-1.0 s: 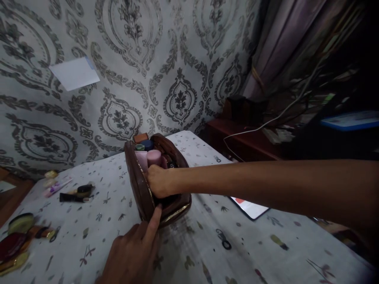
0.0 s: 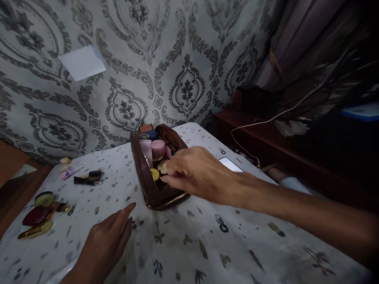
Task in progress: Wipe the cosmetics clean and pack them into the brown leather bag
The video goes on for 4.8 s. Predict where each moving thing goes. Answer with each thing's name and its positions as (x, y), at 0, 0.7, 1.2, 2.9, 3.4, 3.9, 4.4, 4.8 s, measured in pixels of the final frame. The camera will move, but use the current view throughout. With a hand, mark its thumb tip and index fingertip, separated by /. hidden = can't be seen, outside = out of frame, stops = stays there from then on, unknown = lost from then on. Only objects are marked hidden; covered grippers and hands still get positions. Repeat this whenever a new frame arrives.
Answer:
white wipe: hidden hidden hidden outside outside outside (111, 270) (111, 274)
green jar with dark lid: (44, 200) (44, 200) (44, 199) (130, 259) (125, 267) (122, 266) (126, 264) (130, 262)
left hand: (131, 222)/(137, 204) (22, 198)/(24, 196) (50, 188)/(44, 192) (122, 244)/(132, 232) (112, 237)/(119, 243) (120, 249)/(123, 243) (116, 241)/(116, 235) (119, 262)/(123, 236)
right hand: (166, 175)/(181, 182) outside outside outside/(122, 237) outside/(113, 256) outside/(111, 252) outside/(122, 253) outside/(128, 245)

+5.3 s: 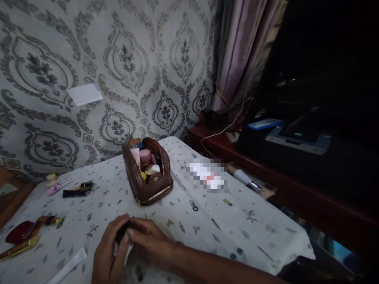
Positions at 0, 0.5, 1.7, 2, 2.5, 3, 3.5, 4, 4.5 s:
white wipe: (114, 246) (115, 251) (115, 257) (119, 255) (120, 258) (121, 262) (126, 256) (128, 258) (130, 258)
green jar with dark lid: (123, 233) (121, 236) (120, 240) (123, 240) (123, 243) (134, 222) (145, 161) hidden hidden
left hand: (126, 233)/(127, 219) (126, 237)/(125, 220) (115, 233)/(124, 225) (119, 232)/(124, 228) unknown
right hand: (127, 234)/(120, 227) (129, 228)/(129, 230) (126, 243)/(127, 230) (127, 239)/(123, 238) (120, 262)/(116, 239) (129, 232)/(130, 208) (147, 167)/(142, 155) (143, 170)/(138, 169) unknown

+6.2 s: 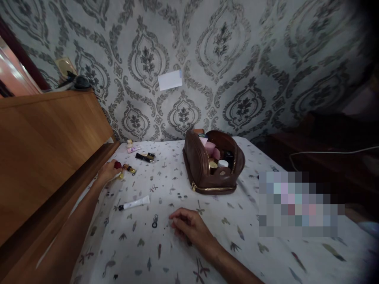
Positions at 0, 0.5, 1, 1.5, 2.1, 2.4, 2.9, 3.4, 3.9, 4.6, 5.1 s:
white wipe: hidden (173, 215) (193, 214) (176, 218) (181, 208) (177, 207) (180, 208) (174, 201) (174, 197) (175, 198) (180, 203)
red and gold jar: (127, 172) (179, 200) (186, 209) (194, 219) (194, 214) (193, 216) (197, 215) (186, 208) (182, 205) (182, 208) (188, 211)
right hand: (171, 218)/(170, 220) (176, 218)/(178, 192) (178, 217)/(180, 200) (175, 234)/(173, 206) (190, 212)/(183, 207) (189, 218)/(181, 210) (191, 216)/(181, 208) (191, 214)/(182, 197) (178, 215)/(181, 190) (178, 216)/(176, 192) (187, 224)/(184, 188)

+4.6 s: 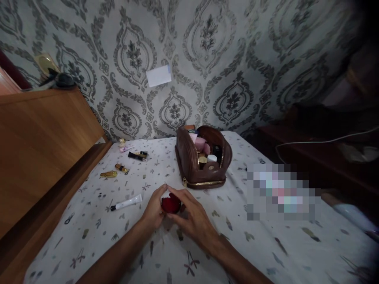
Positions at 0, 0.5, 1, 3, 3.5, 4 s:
white wipe: (165, 195) (171, 200) (189, 198) (196, 209) (195, 208) (195, 183)
red and gold jar: (171, 204) (176, 208) (207, 168) (204, 148) stops
left hand: (168, 184)/(168, 189) (171, 195)/(169, 187) (191, 186)/(189, 187) (198, 195)/(193, 204) (196, 195)/(194, 204) (196, 180)/(201, 174)
right hand: (168, 212)/(166, 188) (177, 220)/(174, 185) (215, 174)/(212, 152) (211, 155)/(212, 161) (203, 167)/(198, 166) (200, 167)/(201, 170)

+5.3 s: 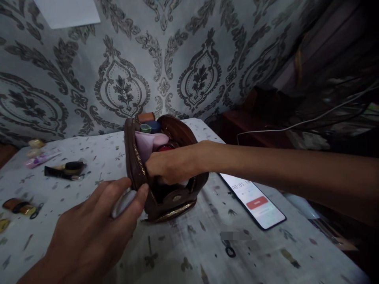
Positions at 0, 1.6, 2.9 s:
white wipe: (125, 204) outside outside
small black jar: (74, 166) (74, 166) (130, 241)
left hand: (121, 208)/(143, 189) (60, 215)/(73, 210) outside/(117, 260)
right hand: (159, 179)/(157, 190) outside outside/(100, 265)

